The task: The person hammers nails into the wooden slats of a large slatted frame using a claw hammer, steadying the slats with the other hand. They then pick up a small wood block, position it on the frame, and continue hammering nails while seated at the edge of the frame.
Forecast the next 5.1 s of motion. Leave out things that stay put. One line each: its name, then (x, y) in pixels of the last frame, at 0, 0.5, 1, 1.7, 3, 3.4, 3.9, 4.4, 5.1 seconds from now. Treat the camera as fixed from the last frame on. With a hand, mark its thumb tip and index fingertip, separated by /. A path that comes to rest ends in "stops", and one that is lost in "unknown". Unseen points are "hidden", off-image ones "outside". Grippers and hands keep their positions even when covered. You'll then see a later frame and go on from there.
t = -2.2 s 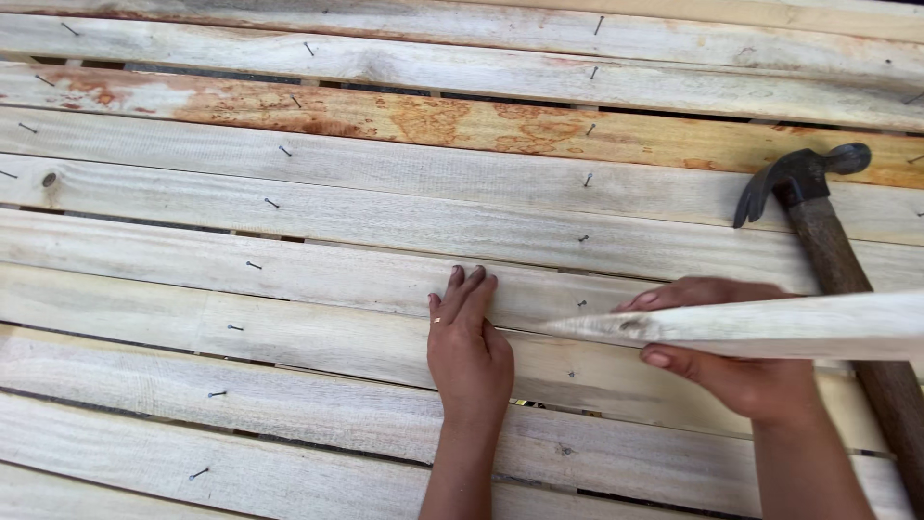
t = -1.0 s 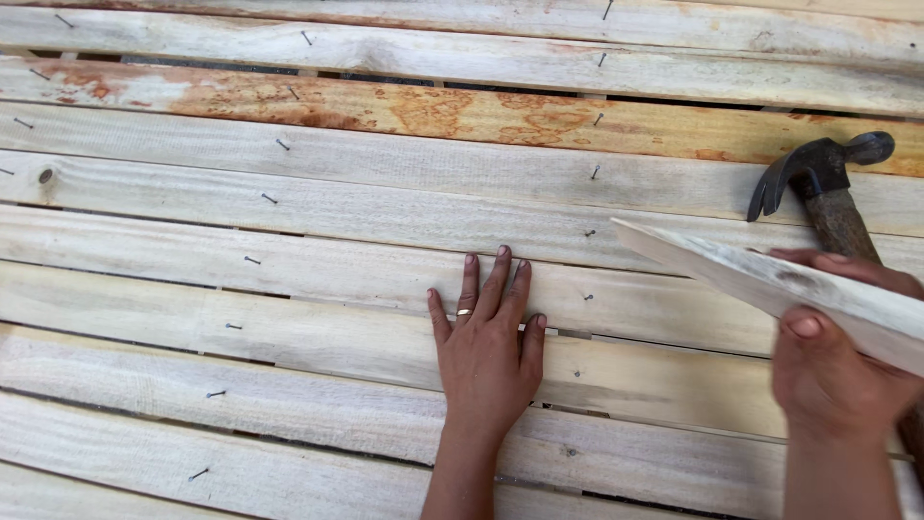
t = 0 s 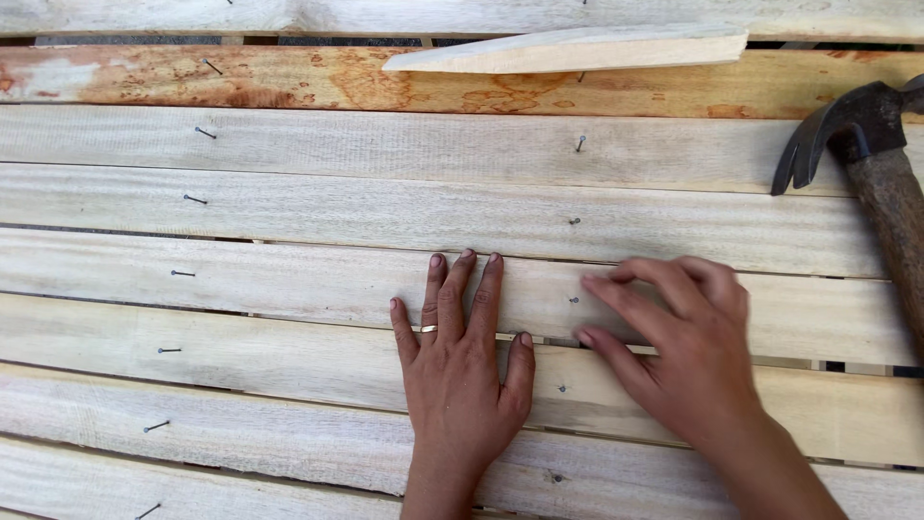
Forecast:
tapered wood block: (577, 51) (577, 51) (577, 51) (577, 51) (344, 287) (280, 355) (247, 342) (237, 156) outside
claw hammer: (892, 209) (892, 209) (892, 209) outside hidden hidden hidden hidden hidden
left hand: (522, 336)/(489, 259) (518, 335)/(489, 262) (520, 335)/(488, 274) (518, 319)/(453, 258) (280, 343)/(224, 308) (49, 352)/outside (75, 314)/(54, 216) (297, 278)/(264, 244) (798, 393)/(802, 339)
right hand: (587, 333)/(590, 282) (568, 308)/(564, 295) (575, 300)/(580, 286) (873, 347)/outside (463, 267)/(439, 207) (320, 349)/(332, 295) (219, 330)/(224, 283) unknown

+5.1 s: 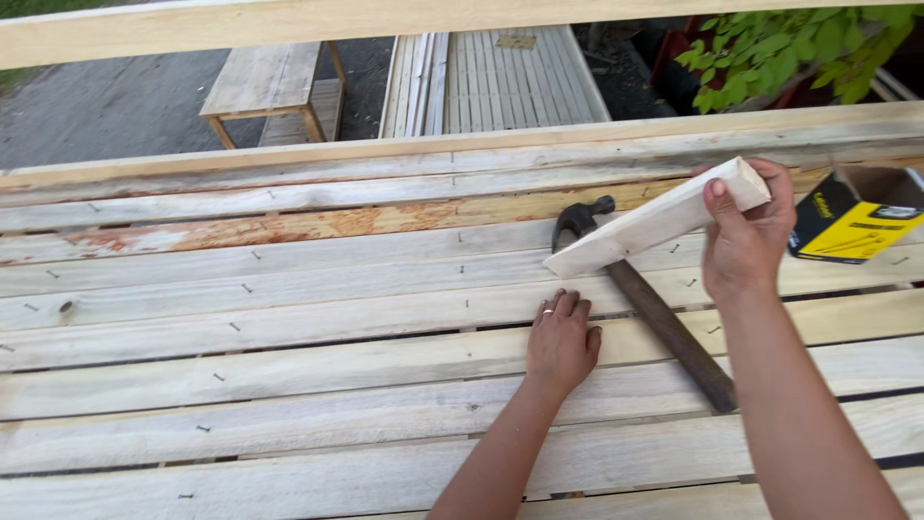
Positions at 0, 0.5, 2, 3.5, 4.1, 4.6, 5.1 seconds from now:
tapered wood block: (657, 220) (626, 205) (591, 229) (527, 211) (527, 211) (509, 191) (397, 234)
claw hammer: (644, 300) (644, 300) (644, 300) (644, 300) (646, 292) (631, 265) (676, 338)
left hand: (595, 331)/(586, 302) (591, 334)/(586, 309) (591, 139)/(553, 70) (422, 306)/(369, 287) (481, 271)/(449, 236) (519, 203)/(477, 155) (409, 155)/(366, 153)
right hand: (704, 185)/(735, 171) (634, 145)/(666, 131) (570, 161)/(596, 144) (464, 300)/(476, 296) (616, 298)/(662, 293) (621, 280)/(652, 286) (629, 307)/(629, 283)

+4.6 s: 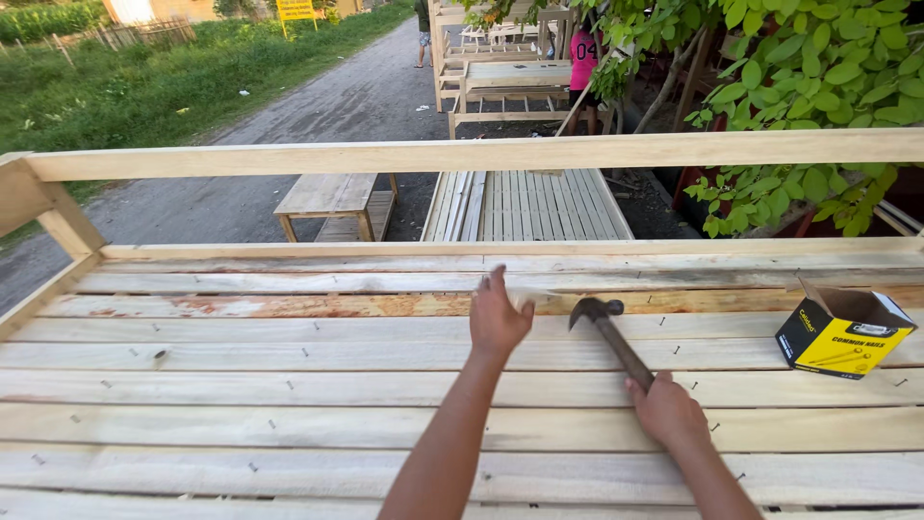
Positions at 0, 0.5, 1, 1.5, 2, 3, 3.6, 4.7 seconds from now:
tapered wood block: (523, 292) (429, 316) (413, 354) (437, 337) (435, 336) (437, 328) (408, 348) (408, 348)
claw hammer: (632, 364) (641, 407) (595, 397) (562, 402) (566, 425) (575, 404) stops
left hand: (531, 302)/(498, 262) (444, 259)/(414, 256) (437, 320)/(405, 296) (464, 338)/(432, 326) (463, 342)/(431, 329) (429, 362)/(412, 331) (469, 391)/(470, 368) (473, 391)/(473, 360)
right hand: (626, 379)/(657, 388) (612, 390)/(614, 370) (566, 361)/(568, 370) (522, 382)/(531, 389) (524, 391)/(527, 393) (563, 387)/(553, 377) (567, 399)/(555, 388) (556, 399)/(548, 387)

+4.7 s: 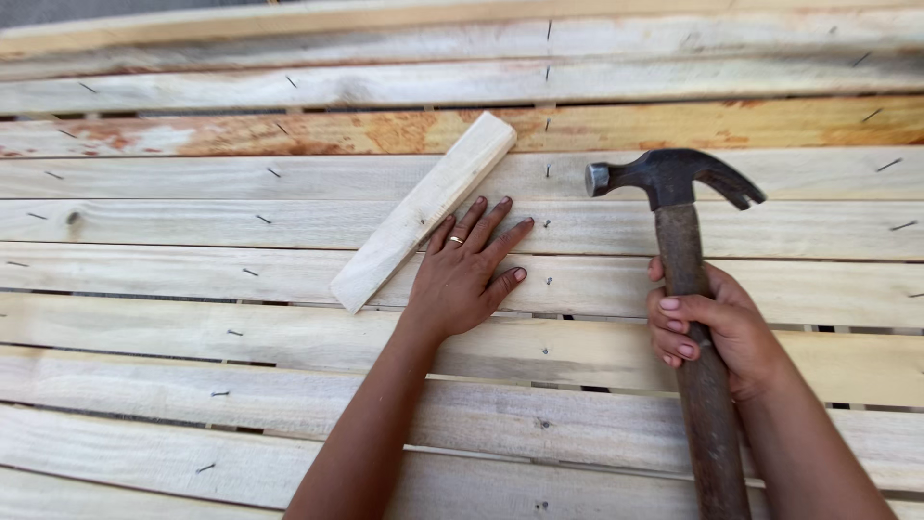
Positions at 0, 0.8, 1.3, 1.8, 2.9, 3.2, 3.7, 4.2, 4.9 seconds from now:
tapered wood block: (423, 211) (423, 211) (423, 211) (423, 211) (423, 211) (423, 211) (436, 193) (447, 119) (458, 163)
claw hammer: (696, 325) (696, 439) (919, 459) (692, 416) (811, 350) stops
left hand: (524, 272)/(526, 221) (481, 290)/(458, 243) (483, 291)/(460, 242) (479, 290)/(457, 240) (490, 288)/(461, 238) (495, 264)/(470, 219) (447, 223)/(403, 175) (496, 169)/(446, 154) (510, 198)/(453, 165)
right hand: (665, 300)/(650, 274) (643, 350)/(655, 365) (798, 303)/(795, 311) (631, 297)/(655, 307) (619, 323)/(642, 273) (615, 326)/(638, 276) (614, 327)/(636, 277) (612, 329)/(635, 279) (650, 308)/(668, 271)

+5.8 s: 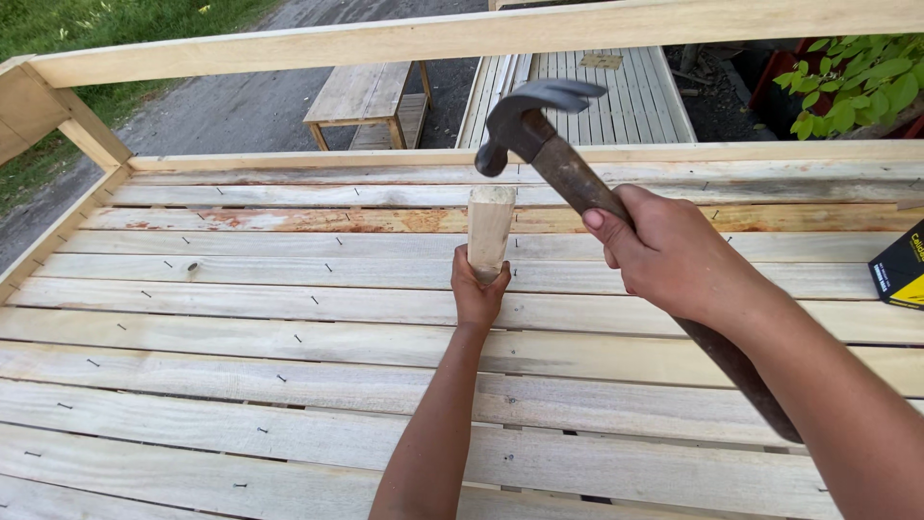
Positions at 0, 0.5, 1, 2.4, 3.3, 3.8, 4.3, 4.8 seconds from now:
tapered wood block: (488, 240) (495, 237) (456, 229) (545, 306) stops
claw hammer: (635, 246) (647, 269) (693, 350) (685, 292) stops
left hand: (506, 264)/(482, 251) (509, 268)/(485, 251) (492, 259)/(448, 236) (473, 373)/(458, 333) (425, 386)/(392, 344) (427, 387)/(394, 345) (428, 386)/(397, 343) (409, 379)/(382, 340)
right hand: (572, 213)/(603, 245) (599, 242)/(620, 271) (641, 331)/(665, 319) (655, 416)/(667, 385) (459, 416)/(455, 373) stops

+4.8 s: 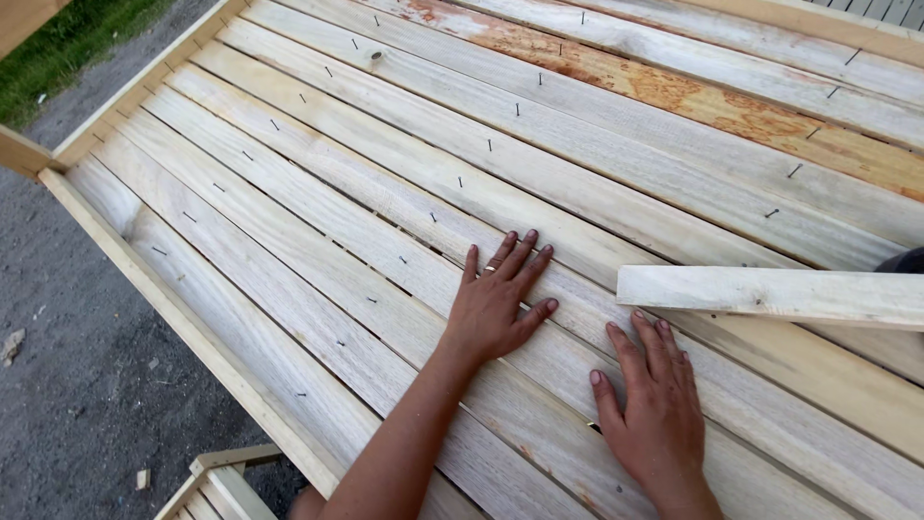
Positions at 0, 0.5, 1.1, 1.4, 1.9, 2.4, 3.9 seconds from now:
left hand: (554, 303)/(542, 243) (556, 305)/(545, 245) (586, 278)/(573, 239) (901, 263)/outside outside outside outside
right hand: (595, 374)/(614, 325) (667, 364)/(675, 336) outside outside (868, 499)/(872, 479) (713, 468)/(708, 448) (650, 457)/(646, 438)

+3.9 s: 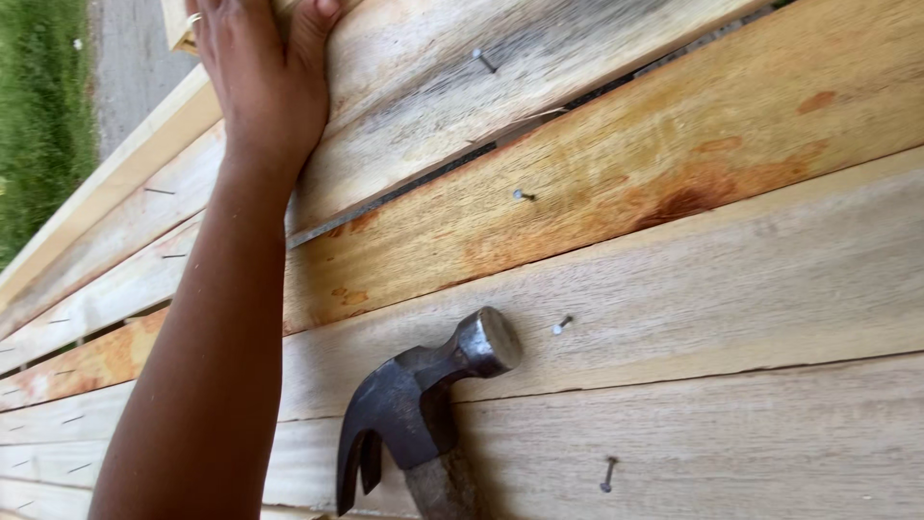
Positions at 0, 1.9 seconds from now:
right hand: outside/(492, 501) outside

